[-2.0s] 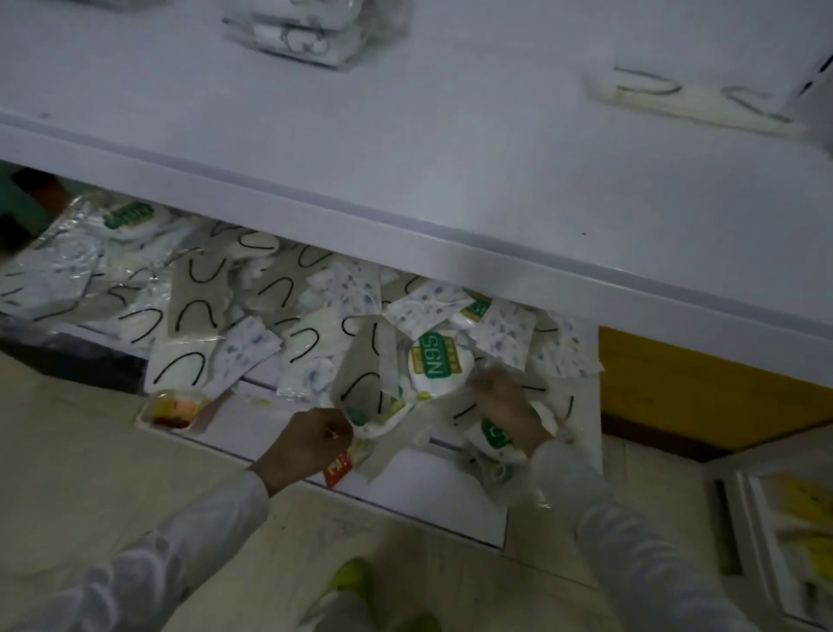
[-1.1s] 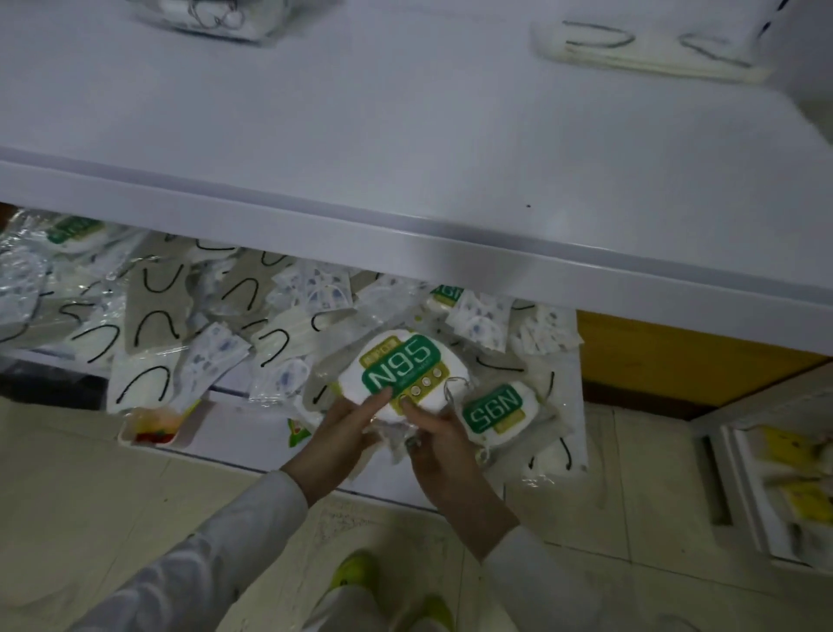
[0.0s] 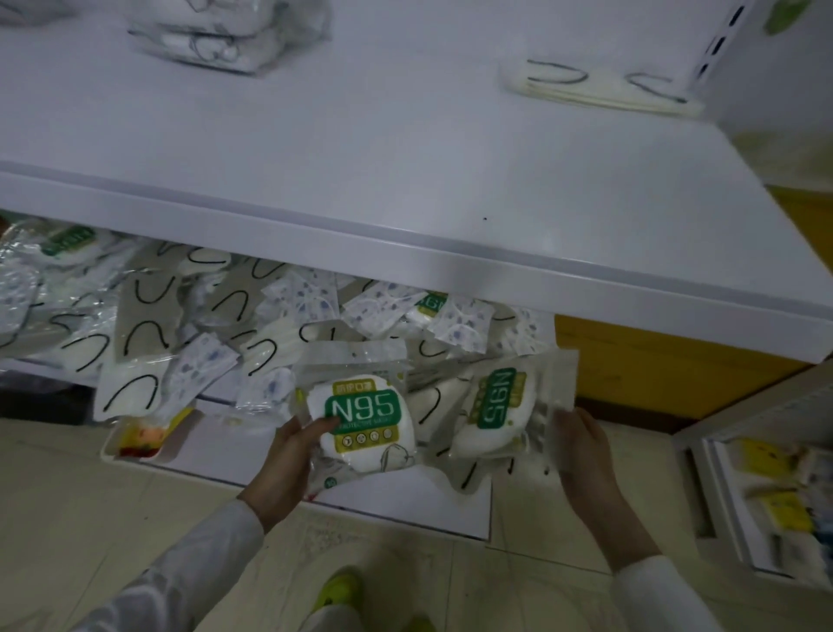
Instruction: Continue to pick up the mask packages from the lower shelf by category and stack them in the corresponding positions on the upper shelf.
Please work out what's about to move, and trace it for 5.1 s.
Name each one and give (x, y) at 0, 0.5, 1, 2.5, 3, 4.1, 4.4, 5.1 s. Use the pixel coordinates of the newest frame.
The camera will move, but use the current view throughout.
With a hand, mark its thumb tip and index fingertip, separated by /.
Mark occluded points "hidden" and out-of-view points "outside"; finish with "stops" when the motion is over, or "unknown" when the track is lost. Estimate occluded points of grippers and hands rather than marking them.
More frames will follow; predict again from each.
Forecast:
N95 mask pack with green label: (361, 420) hidden hidden outside outside stops
N95 mask pack with green label: (501, 407) (404, 480) (385, 454) outside outside outside stops
left hand: (340, 421)/(346, 404) (364, 412)/(395, 437) (359, 444)/(366, 413) outside outside outside outside (232, 414)/(237, 417)
right hand: (551, 409)/(539, 406) (450, 392)/(448, 406) (444, 405)/(464, 364) outside outside outside (64, 360)/(94, 343) (511, 467)/(507, 473)

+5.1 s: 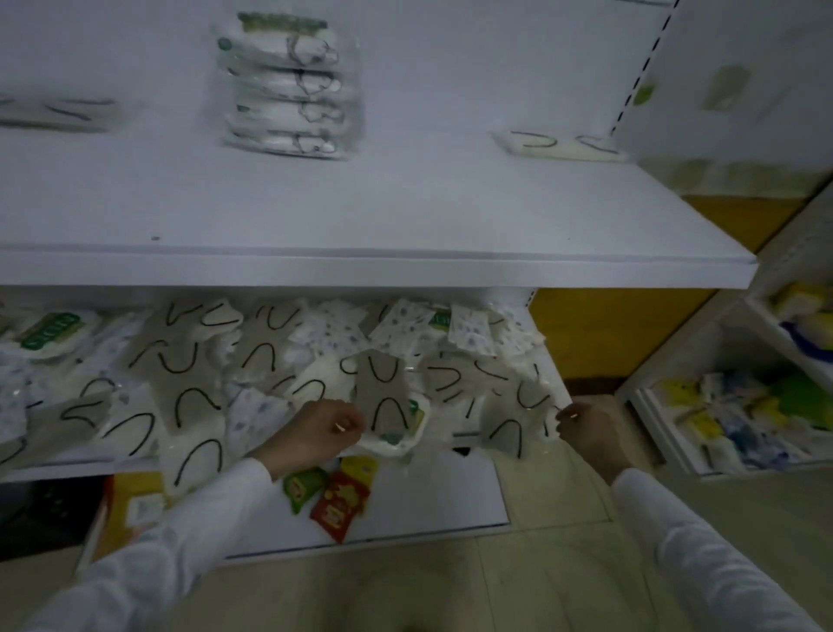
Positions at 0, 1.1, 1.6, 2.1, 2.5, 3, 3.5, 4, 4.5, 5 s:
grey mask pack with black loops: (514, 417) (459, 422) (266, 414) (292, 416) hidden hidden hidden hidden hidden hidden
grey mask pack with black loops: (384, 392) (384, 392) (382, 392) (385, 397) (366, 402) (405, 384) (453, 397) (455, 116) (436, 161) (235, 163)
left hand: (360, 431)/(368, 432) (454, 406)/(453, 405) (261, 410)/(256, 393) (288, 411)/(285, 391) (343, 373)/(354, 377) (403, 377)/(399, 360) (390, 371)/(377, 334) (361, 120)/(367, 73) (368, 163)/(358, 163) (90, 186)/(73, 163)
right hand: (564, 420)/(560, 427) (468, 462)/(460, 446) (391, 400)/(419, 400) (387, 407)/(398, 402) (368, 416)/(382, 400) (411, 395)/(441, 379) (490, 400)/(480, 388) (545, 125)/(564, 69) (498, 177)/(502, 157) (346, 164)/(346, 143)

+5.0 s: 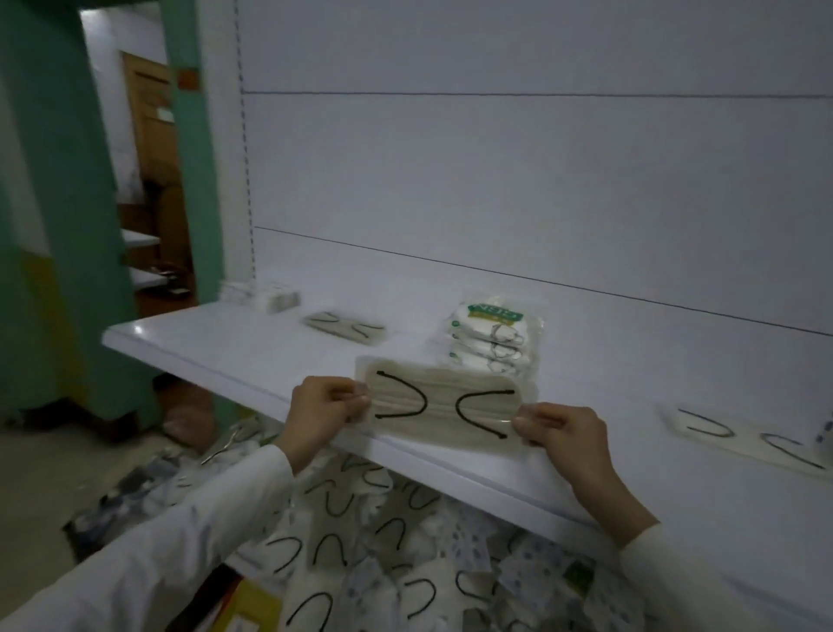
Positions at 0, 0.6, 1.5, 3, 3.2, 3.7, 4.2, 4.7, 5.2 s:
grey mask pack with black loops: (442, 404) (259, 362) (344, 312) (306, 313) (306, 313) (306, 313) hidden hidden hidden
grey mask pack with black loops: (335, 524) (335, 524) (335, 524) (335, 524) (335, 524) (335, 524) (335, 524) (361, 505) (256, 478)
left hand: (370, 400)/(369, 388) (195, 358)/(195, 347) (307, 298)/(306, 293) (197, 339)/(203, 341) (143, 391)/(152, 396) (184, 488)/(183, 490) (246, 528)/(247, 534) (267, 534)/(268, 541) (245, 479)/(251, 470)
right hand: (511, 422)/(514, 410) (317, 374)/(313, 366) (382, 325)/(393, 315) (226, 326)/(221, 324) (148, 377)/(154, 378) (330, 544)/(333, 541) (336, 551)/(338, 555) (374, 528)/(382, 523) (318, 483)/(319, 498)

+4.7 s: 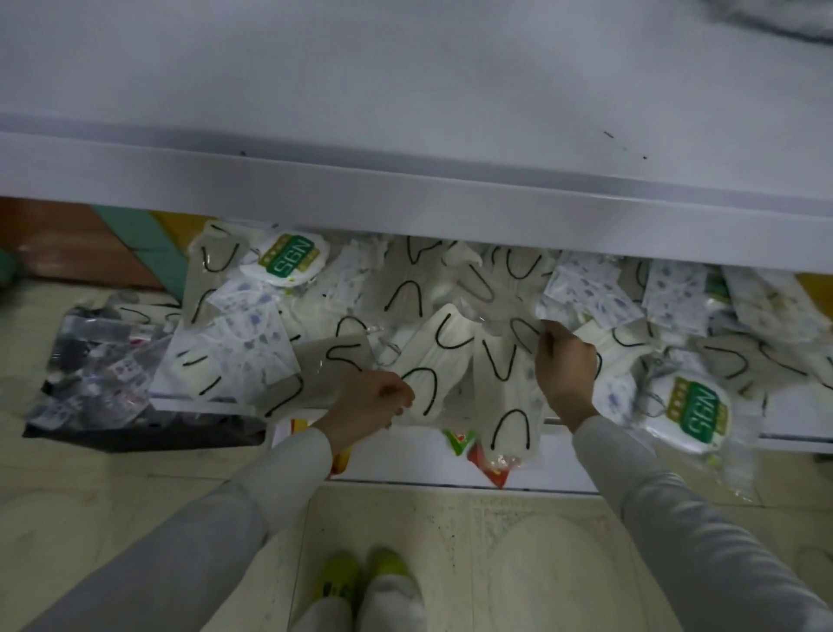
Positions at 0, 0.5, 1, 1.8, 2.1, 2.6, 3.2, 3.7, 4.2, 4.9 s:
grey mask pack with black loops: (495, 306) (319, 324) (290, 321) (306, 325) (306, 324) (323, 319) hidden hidden hidden hidden
grey mask pack with black loops: (410, 278) (410, 278) (414, 269) (399, 279) (391, 276) (355, 317) (428, 333) (420, 318) (434, 319) hidden
grey mask pack with black loops: (521, 268) (521, 268) (521, 268) (521, 268) (521, 268) (521, 268) (521, 268) (517, 298) (492, 291) (419, 353)
left hand: (406, 392)/(413, 399) (319, 337)/(308, 318) (287, 343)/(284, 322) (297, 339)/(295, 314) (293, 338)/(293, 319) (315, 311)/(331, 316) (425, 330)/(410, 315) (417, 316)/(408, 300) (418, 298)/(398, 295) (378, 321)/(369, 281)
right hand: (550, 333)/(544, 320) (419, 300)/(423, 316) (425, 293)/(435, 307) (414, 305)/(421, 309) (407, 298)/(409, 304) (382, 345)/(378, 353) (510, 319)/(505, 325) (535, 299)/(536, 308) (506, 297)/(520, 285) (455, 364)/(464, 351)

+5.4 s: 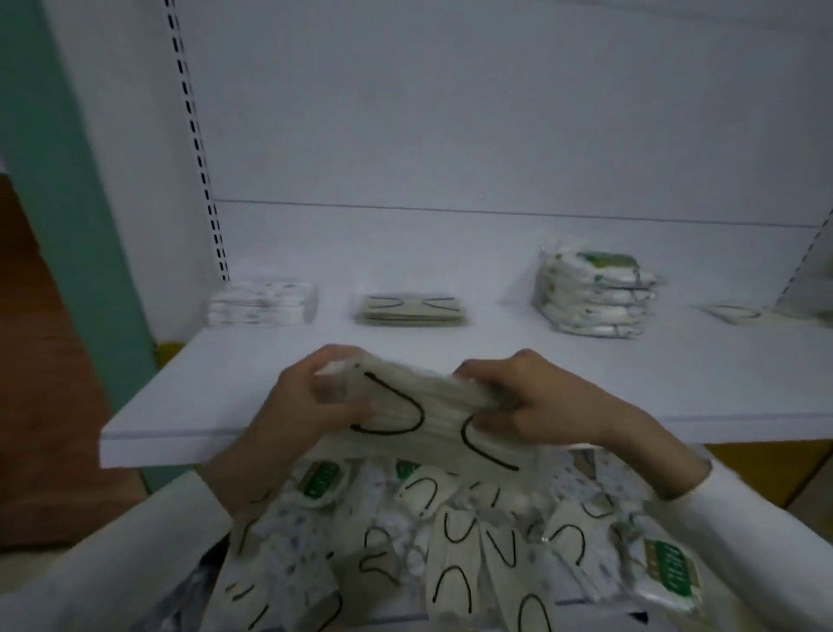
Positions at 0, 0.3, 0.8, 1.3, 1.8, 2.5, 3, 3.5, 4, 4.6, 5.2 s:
grey mask pack with black loops: (429, 420) (414, 320) (419, 346) (420, 346) (425, 307) (412, 301) stops
white mask pack with blue pattern: (297, 573) (297, 573) (297, 573) (297, 573) (297, 573) (297, 573) (297, 573) (297, 573) (297, 573) (283, 573) (224, 583)
left hand: (383, 414)/(377, 369) (368, 315)/(355, 290) (385, 358)/(376, 323) (371, 349)/(366, 336) (361, 308)/(355, 297) (361, 296)/(364, 298) (348, 289)/(347, 282) (247, 408)/(266, 402) outside/(215, 630) outside (223, 599)/(217, 586)
right hand: (472, 416)/(455, 398) (488, 324)/(495, 275) (467, 353)/(474, 326) (459, 352)/(472, 327) (485, 313)/(494, 305) (464, 301)/(462, 300) (437, 281)/(433, 263) (335, 411)/(315, 382) (332, 563)/(325, 563) (291, 596)/(322, 560) (242, 592)/(242, 580)

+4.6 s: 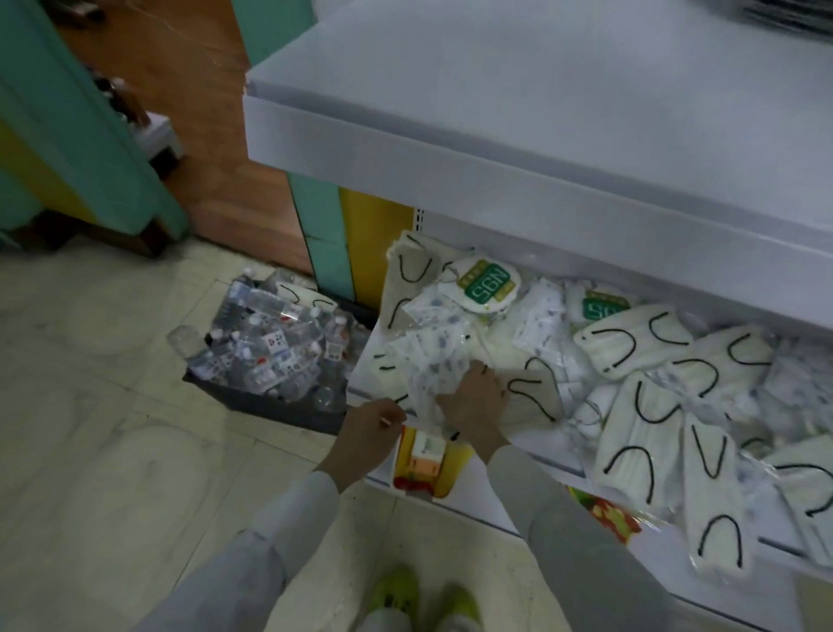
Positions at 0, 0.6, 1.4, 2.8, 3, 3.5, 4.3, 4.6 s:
white mask pack with blue pattern: (433, 369) (381, 361) (357, 358) hidden hidden hidden hidden hidden
white mask pack with blue pattern: (436, 310) (436, 310) (447, 291) outside hidden outside outside outside
left hand: (398, 415)/(402, 417) (377, 375)/(371, 358) (343, 369)/(337, 348) outside/(609, 342) unknown
right hand: (436, 391)/(473, 370) (397, 376)/(396, 363) (460, 311)/(461, 305) outside unknown

